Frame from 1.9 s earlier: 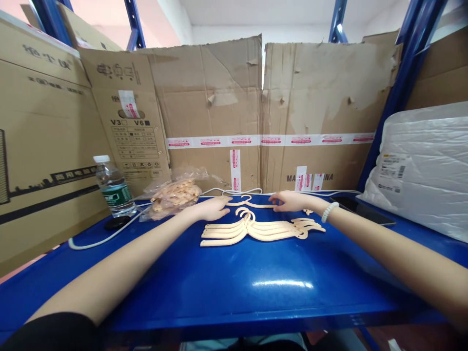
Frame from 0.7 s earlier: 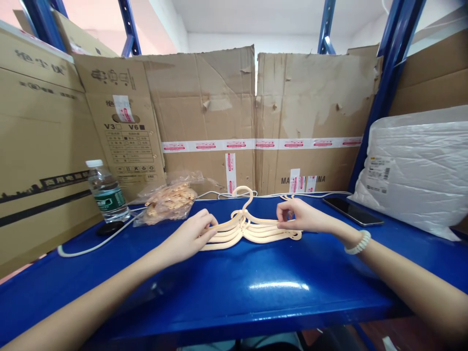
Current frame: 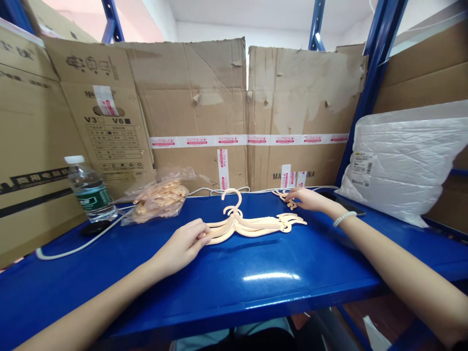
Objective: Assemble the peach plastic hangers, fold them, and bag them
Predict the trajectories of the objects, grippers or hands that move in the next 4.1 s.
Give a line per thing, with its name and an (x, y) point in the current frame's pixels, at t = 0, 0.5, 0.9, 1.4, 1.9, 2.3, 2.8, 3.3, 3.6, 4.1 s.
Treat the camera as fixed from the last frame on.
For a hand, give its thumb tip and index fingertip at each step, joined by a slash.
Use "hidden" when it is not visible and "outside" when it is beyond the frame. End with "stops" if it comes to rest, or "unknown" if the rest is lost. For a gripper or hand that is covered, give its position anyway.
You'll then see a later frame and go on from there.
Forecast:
left hand: (211, 234)/(205, 244) (208, 234)/(205, 242) (208, 231)/(206, 238) (204, 228)/(207, 232) (204, 227)/(207, 231) (204, 227)/(206, 231) (204, 228)/(206, 232) (206, 229)/(209, 231) (207, 231)/(211, 230) (207, 237)/(210, 237)
right hand: (297, 203)/(286, 204) (289, 195)/(284, 198) (287, 188)/(282, 188) (273, 205)/(276, 202) (274, 210)/(276, 211) (272, 212)/(277, 212) (270, 214)/(276, 212) (268, 207)/(275, 206) (271, 202)/(275, 202) (295, 195)/(291, 194)

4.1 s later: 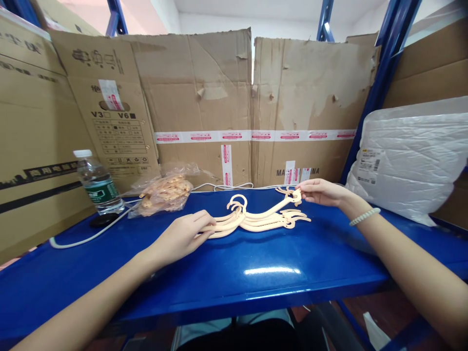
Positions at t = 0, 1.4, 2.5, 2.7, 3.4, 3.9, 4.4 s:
peach plastic hanger: (239, 227) (239, 227) (246, 220) stops
peach plastic hanger: (239, 222) (239, 222) (245, 216) stops
peach hanger end piece: (291, 194) (292, 212) hidden hidden hidden hidden hidden
peach hanger end piece: hidden hidden hidden hidden (278, 191) (256, 198) (262, 195)
left hand: (212, 230)/(214, 230) (208, 234)/(209, 236) (227, 228)/(226, 213) unknown
right hand: (299, 191)/(295, 190) (284, 218)/(281, 214) (257, 225)/(253, 207) (258, 224)/(253, 206) (278, 196)/(283, 196) (267, 196)/(257, 197) (270, 196)/(262, 190)

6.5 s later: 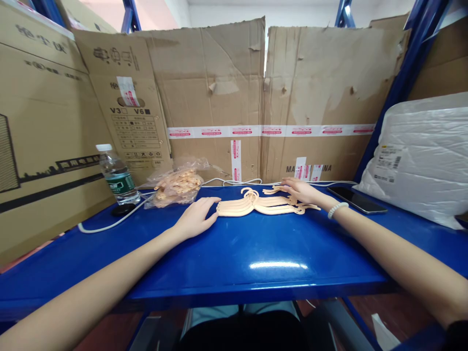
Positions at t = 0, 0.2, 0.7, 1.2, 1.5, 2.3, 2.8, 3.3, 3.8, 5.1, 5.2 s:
peach plastic hanger: (254, 210) (254, 210) (254, 210) (254, 210) (254, 210) (254, 210) (253, 209) (251, 204) (252, 202) (260, 198) (260, 199)
peach hanger end piece: (271, 191) (271, 191) (271, 191) (272, 192) (272, 191) (236, 207) (214, 201) (207, 196) (202, 198) (205, 193) (205, 194)
left hand: (217, 212)/(221, 201) (217, 213)/(221, 203) (219, 212)/(224, 203) (220, 215)/(227, 205) (221, 216)/(230, 206) (244, 215)/(245, 210) (235, 206)/(230, 212) (226, 201)/(222, 205) (226, 203)/(224, 202) (218, 204)/(213, 202) (218, 204)/(212, 202)
right hand: (283, 187)/(278, 187) (285, 186)/(281, 184) (294, 185)/(287, 186) (287, 192)/(278, 192) (290, 194)/(281, 192) (258, 199)/(260, 194) (257, 210)/(251, 198) (258, 207)/(257, 196) (263, 208)/(267, 209) (267, 202)/(265, 207) (266, 202)/(265, 207)

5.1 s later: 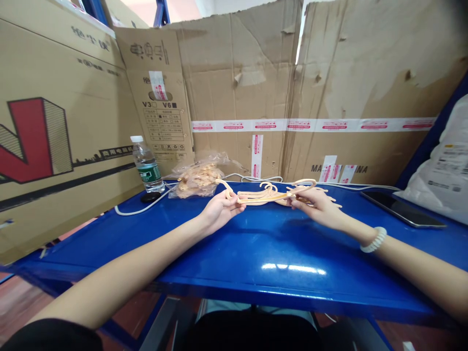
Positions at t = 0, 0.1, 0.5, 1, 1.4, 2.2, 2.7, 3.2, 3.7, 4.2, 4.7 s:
peach plastic hanger: (285, 197) (285, 197) (283, 201) (285, 201) (287, 199) (285, 201) (282, 218) (277, 212) (274, 208) stops
peach hanger end piece: (227, 187) (227, 188) (224, 189) (221, 186) (221, 187) (228, 218) (218, 222) (223, 207) stops
left hand: (239, 199)/(234, 197) (239, 199)/(234, 197) (239, 205)/(232, 199) (239, 202)/(230, 198) (240, 205)/(231, 199) (267, 252)/(280, 251) (265, 248)/(274, 238) (266, 246)/(269, 232) (266, 245)/(269, 231) (264, 248)/(272, 235) (264, 247)/(272, 235)
right hand: (292, 201)/(290, 207) (292, 202)/(289, 207) (289, 206)/(286, 211) (289, 207)/(283, 210) (290, 205)/(288, 212) (287, 206)/(282, 205) (283, 218)/(279, 212) (275, 213)/(276, 197) (275, 209)/(273, 192) (325, 209)/(316, 203) (331, 216)/(322, 212)

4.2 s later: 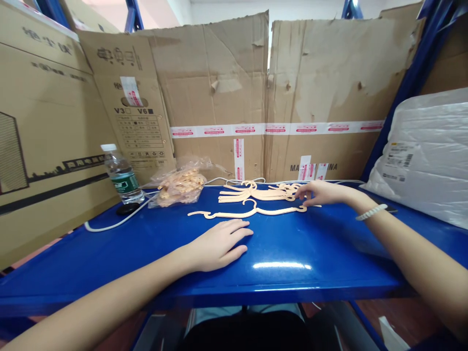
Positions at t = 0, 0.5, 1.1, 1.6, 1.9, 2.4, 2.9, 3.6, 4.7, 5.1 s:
peach hanger end piece: hidden hidden hidden hidden hidden hidden (290, 186) (275, 186) (226, 205) (209, 199)
left hand: (246, 249)/(254, 236) (246, 249)/(254, 236) (245, 249)/(252, 232) (246, 251)/(252, 231) (246, 250)/(252, 231) (242, 241)/(250, 237) (241, 241)/(250, 239) (241, 241)/(249, 240) (238, 212)/(236, 215) (225, 199)/(221, 204)
right hand: (302, 206)/(295, 201) (308, 212)/(300, 209) (287, 209)/(284, 209) (284, 212)/(285, 214) (284, 211)/(285, 213) (286, 204)/(286, 207) (299, 189)/(295, 188) (282, 186)/(280, 189) (235, 212)/(243, 206) (267, 196)/(266, 198)

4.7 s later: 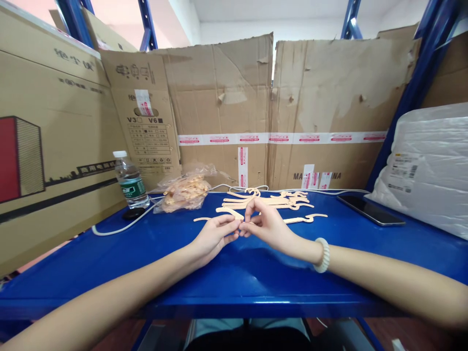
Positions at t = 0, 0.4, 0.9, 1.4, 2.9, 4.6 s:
peach plastic hanger: (253, 203) (255, 202) (259, 186) (270, 209) (262, 220) (261, 223)
peach hanger end piece: (231, 213) (214, 205) (191, 198) (198, 214) (196, 218) (199, 222)
left hand: (243, 220)/(240, 223) (230, 206)/(226, 211) (219, 198)/(216, 198) (216, 222)/(210, 224) (217, 233)/(207, 229) (225, 248)/(234, 228)
right hand: (240, 220)/(248, 214) (271, 204)/(270, 206) (276, 195)/(273, 194) (282, 217)/(280, 220) (280, 225)/(273, 225) (287, 214)/(282, 215)

